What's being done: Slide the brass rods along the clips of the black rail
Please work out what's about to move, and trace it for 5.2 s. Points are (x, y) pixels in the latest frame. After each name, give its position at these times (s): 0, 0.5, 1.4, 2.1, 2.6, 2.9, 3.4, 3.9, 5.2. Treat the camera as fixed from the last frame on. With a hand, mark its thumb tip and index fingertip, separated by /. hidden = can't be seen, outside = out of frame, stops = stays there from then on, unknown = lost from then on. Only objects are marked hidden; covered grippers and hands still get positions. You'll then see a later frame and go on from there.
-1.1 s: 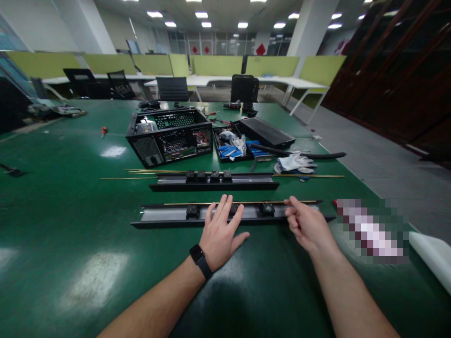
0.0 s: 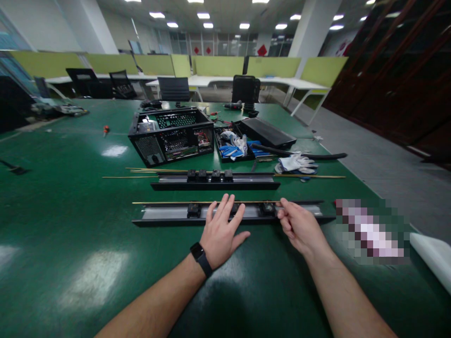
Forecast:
thin brass rod: (208, 203) (201, 202) (221, 202) (230, 202) (240, 202) (242, 202) (250, 202) (258, 203) (266, 203)
right hand: (280, 198)/(282, 205) (276, 199)/(276, 203) (288, 196)/(288, 203) (286, 198)/(289, 204) (292, 197)/(293, 203) (290, 197)/(291, 202) (291, 197)/(293, 203) (296, 195)/(298, 203) (308, 196)/(310, 200)

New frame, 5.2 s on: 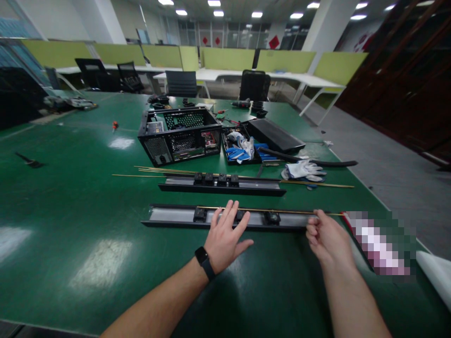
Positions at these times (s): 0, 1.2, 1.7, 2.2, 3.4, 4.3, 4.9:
thin brass rod: (271, 211) (241, 209) (233, 209) (221, 208) (205, 207) (218, 207) (228, 208)
right hand: (316, 208)/(316, 212) (296, 208)/(298, 215) (295, 208)/(296, 214) (292, 209)/(289, 211) (282, 212)/(283, 214) (287, 210)/(288, 213) (291, 209)/(296, 217)

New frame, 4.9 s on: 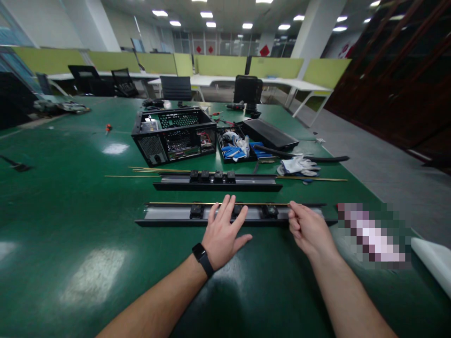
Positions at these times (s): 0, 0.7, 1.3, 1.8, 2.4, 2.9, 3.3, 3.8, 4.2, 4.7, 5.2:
thin brass rod: (225, 204) (234, 204) (252, 204) (262, 204) (272, 203) (264, 204) (253, 204) (233, 204) (222, 204) (207, 203) (204, 203)
right hand: (288, 201)/(293, 209) (288, 201)/(292, 208) (300, 199)/(301, 205) (301, 200)/(301, 203) (305, 201)/(308, 206) (296, 200)/(303, 209) (293, 200)/(300, 209) (288, 201)/(293, 209) (288, 201)/(291, 206) (282, 201)/(283, 206) (278, 202)/(279, 206)

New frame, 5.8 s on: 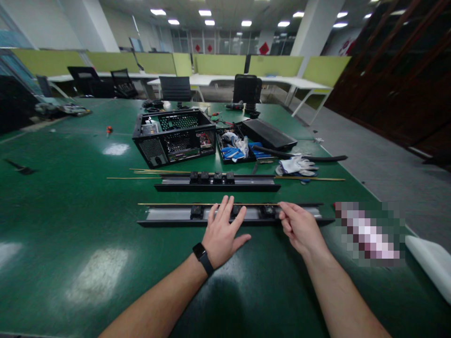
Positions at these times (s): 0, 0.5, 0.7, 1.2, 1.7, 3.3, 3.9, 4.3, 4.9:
thin brass rod: (213, 204) (225, 204) (228, 204) (237, 204) (246, 204) hidden hidden hidden (264, 204)
right hand: (280, 201)/(283, 207) (289, 199)/(294, 209) (287, 200)/(292, 207) (290, 200)/(296, 208) (293, 200)/(297, 207) unknown

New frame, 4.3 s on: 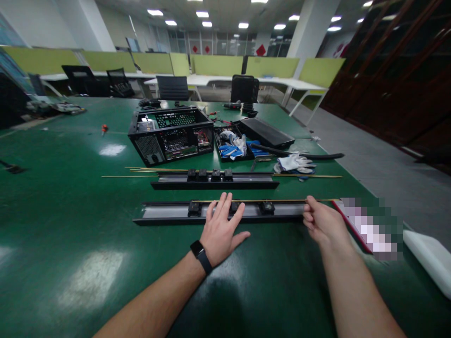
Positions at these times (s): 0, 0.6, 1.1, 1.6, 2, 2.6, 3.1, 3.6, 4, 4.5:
thin brass rod: hidden (263, 201) (247, 201) (224, 201) (217, 201) (202, 201) (205, 201) (222, 201) (229, 200) (242, 201)

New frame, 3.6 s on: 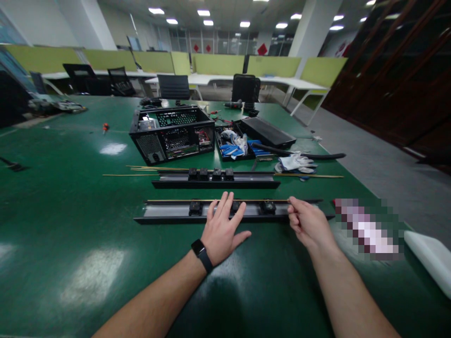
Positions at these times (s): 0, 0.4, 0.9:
thin brass rod: (223, 200) (230, 200) (242, 200)

